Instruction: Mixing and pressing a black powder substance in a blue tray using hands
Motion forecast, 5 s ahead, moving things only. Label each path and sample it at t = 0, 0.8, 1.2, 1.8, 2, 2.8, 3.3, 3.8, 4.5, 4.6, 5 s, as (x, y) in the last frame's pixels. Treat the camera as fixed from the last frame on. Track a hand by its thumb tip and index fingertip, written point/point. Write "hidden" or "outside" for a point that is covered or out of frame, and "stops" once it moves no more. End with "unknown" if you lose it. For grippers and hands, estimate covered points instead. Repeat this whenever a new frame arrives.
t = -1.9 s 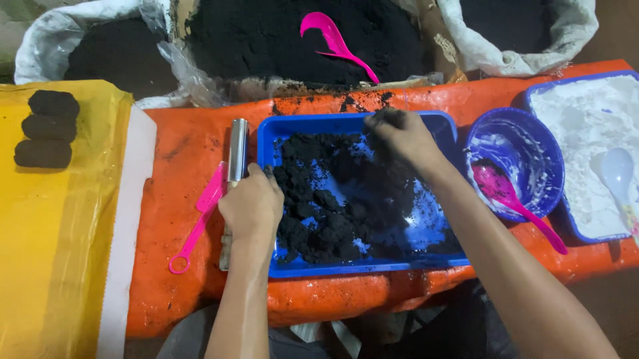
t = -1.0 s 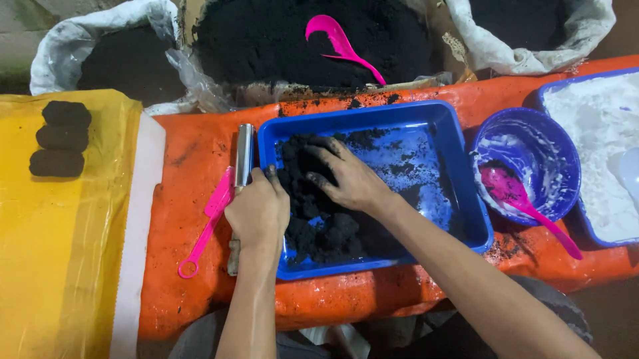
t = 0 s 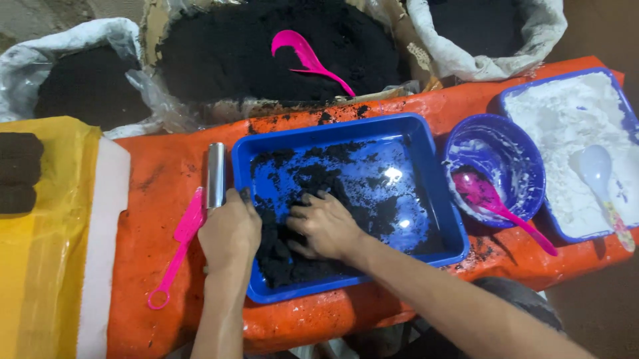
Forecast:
damp black powder mixture: (305, 234) (293, 234) (288, 240) (290, 226) (290, 216) (305, 206) (299, 206) (306, 218) (306, 214) (309, 212) (304, 219)
left hand: (246, 197)/(240, 205) (245, 186)/(247, 201) (241, 188)/(241, 201) (239, 187)/(247, 201) (239, 186)/(245, 200) (240, 186)/(241, 201) (240, 191)/(240, 202) (238, 191)/(239, 200) (239, 197)/(239, 202) (238, 191)/(242, 201) (238, 190)/(241, 202)
right hand: (289, 242)/(295, 228) (277, 242)/(273, 198) (272, 284)/(251, 233) (258, 235)/(253, 213) (265, 209)/(266, 183) (278, 193)/(270, 165) (263, 171)/(270, 153) (295, 279)/(269, 261) (260, 223)/(254, 212) (268, 227)/(253, 197) (307, 222)/(308, 193)

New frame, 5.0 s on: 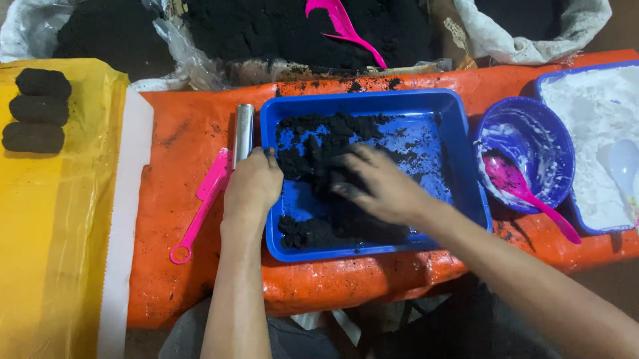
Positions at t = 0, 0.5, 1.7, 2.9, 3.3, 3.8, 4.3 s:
damp black powder mixture: (334, 186) (345, 185) (327, 181) (333, 178) (326, 177) (324, 176) (333, 182)
right hand: (338, 190)/(339, 161) (398, 124)/(394, 121) (316, 169)/(318, 163) (330, 172)/(328, 154) (320, 155)/(322, 137) (332, 123)/(338, 113) (304, 177)/(289, 155)

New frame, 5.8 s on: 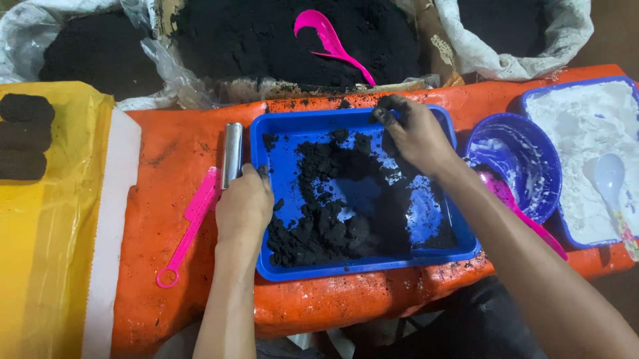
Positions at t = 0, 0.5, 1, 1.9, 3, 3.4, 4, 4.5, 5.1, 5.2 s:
damp black powder mixture: (327, 207) (328, 209) (342, 199) (344, 197) (343, 210) (340, 211) (319, 215) (311, 204) (301, 206) (299, 208)
left hand: (260, 176)/(253, 177) (260, 178)/(249, 172) (377, 201)/(370, 165) (383, 201)/(377, 186) (315, 205)/(310, 193) (269, 194)/(250, 157) (266, 193)/(248, 156) (262, 183)/(250, 151) (259, 179)/(249, 150) (259, 179)/(249, 149)
right hand: (378, 114)/(375, 117) (380, 112)/(372, 124) (379, 101)/(351, 119) (374, 119)/(368, 122) (410, 245)/(398, 221) (463, 254)/(446, 236) (358, 250)/(361, 249) (390, 175)/(400, 142) (281, 158)/(279, 132) (279, 157)/(273, 134)

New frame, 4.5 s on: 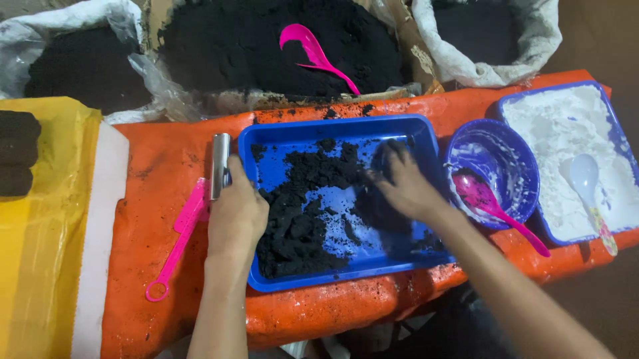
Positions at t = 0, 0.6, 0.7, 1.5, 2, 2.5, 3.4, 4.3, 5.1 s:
damp black powder mixture: (299, 211) (289, 214) (287, 217) (287, 235) (283, 234) (316, 205) (331, 200) (344, 198) (330, 202)
right hand: (374, 181)/(383, 149) (267, 167)/(265, 142) (265, 167)/(259, 144) (275, 269)/(260, 211) (258, 248)/(279, 227) (329, 191)/(320, 163) (319, 185)/(322, 179) (365, 93)/(361, 95) (322, 191)/(314, 174)

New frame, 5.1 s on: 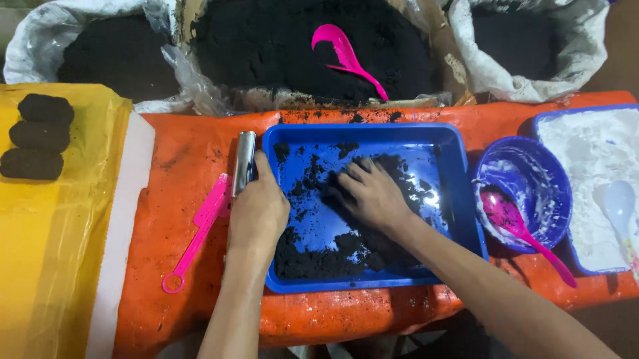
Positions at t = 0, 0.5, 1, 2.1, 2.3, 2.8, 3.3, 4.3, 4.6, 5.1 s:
damp black powder mixture: (349, 207) (337, 195) (318, 191) (298, 186) (299, 181) (306, 192) (337, 208) stops
right hand: (342, 196)/(336, 178) (320, 170)/(329, 165) (301, 164)/(304, 159) (293, 160)/(284, 145) (290, 148)/(282, 146) (293, 158)/(286, 160) (371, 207)/(361, 188) (323, 165)/(335, 165) (318, 172)/(325, 170) (314, 158)/(315, 152)

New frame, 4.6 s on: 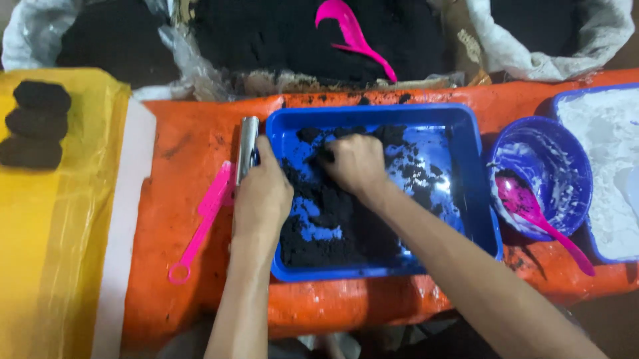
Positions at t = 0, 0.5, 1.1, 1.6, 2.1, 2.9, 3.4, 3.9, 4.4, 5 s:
damp black powder mixture: (339, 192) (343, 195) (346, 203) (361, 208) (360, 208) (355, 197) (351, 200) (336, 198) (336, 192) (370, 218)
right hand: (326, 158)/(334, 156) (322, 143)/(323, 137) (311, 250)/(296, 231) (284, 267)/(292, 260) (286, 270)/(297, 264) (363, 151)/(356, 165) (355, 177)/(347, 162) (318, 203)/(318, 178) (319, 171)/(325, 161) (382, 225)/(389, 216)

